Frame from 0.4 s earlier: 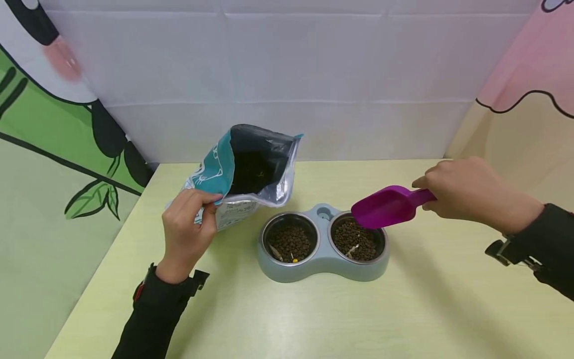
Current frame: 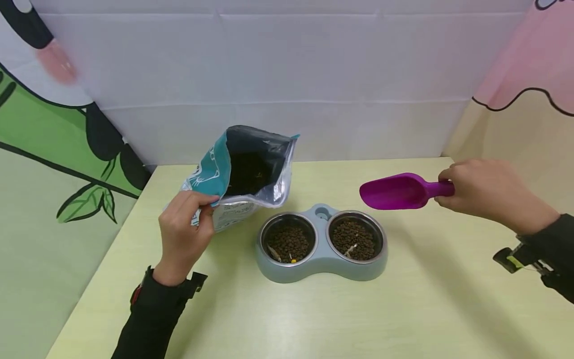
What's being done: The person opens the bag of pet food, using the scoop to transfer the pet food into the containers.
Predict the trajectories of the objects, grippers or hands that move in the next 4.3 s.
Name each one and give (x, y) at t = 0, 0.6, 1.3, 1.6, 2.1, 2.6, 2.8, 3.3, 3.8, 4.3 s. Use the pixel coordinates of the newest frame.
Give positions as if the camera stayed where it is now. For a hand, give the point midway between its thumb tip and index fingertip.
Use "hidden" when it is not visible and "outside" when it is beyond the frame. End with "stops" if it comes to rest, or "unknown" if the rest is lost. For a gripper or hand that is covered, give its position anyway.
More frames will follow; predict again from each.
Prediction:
purple plastic scoop: (413, 190) (428, 187) (423, 198) (418, 205) (413, 212) (413, 217) (414, 218) (414, 218) (406, 225) (406, 225)
right hand: (434, 199) (444, 202) (432, 214) (426, 221) (420, 228) (418, 233) (416, 234) (415, 236) (391, 183) (293, 147)

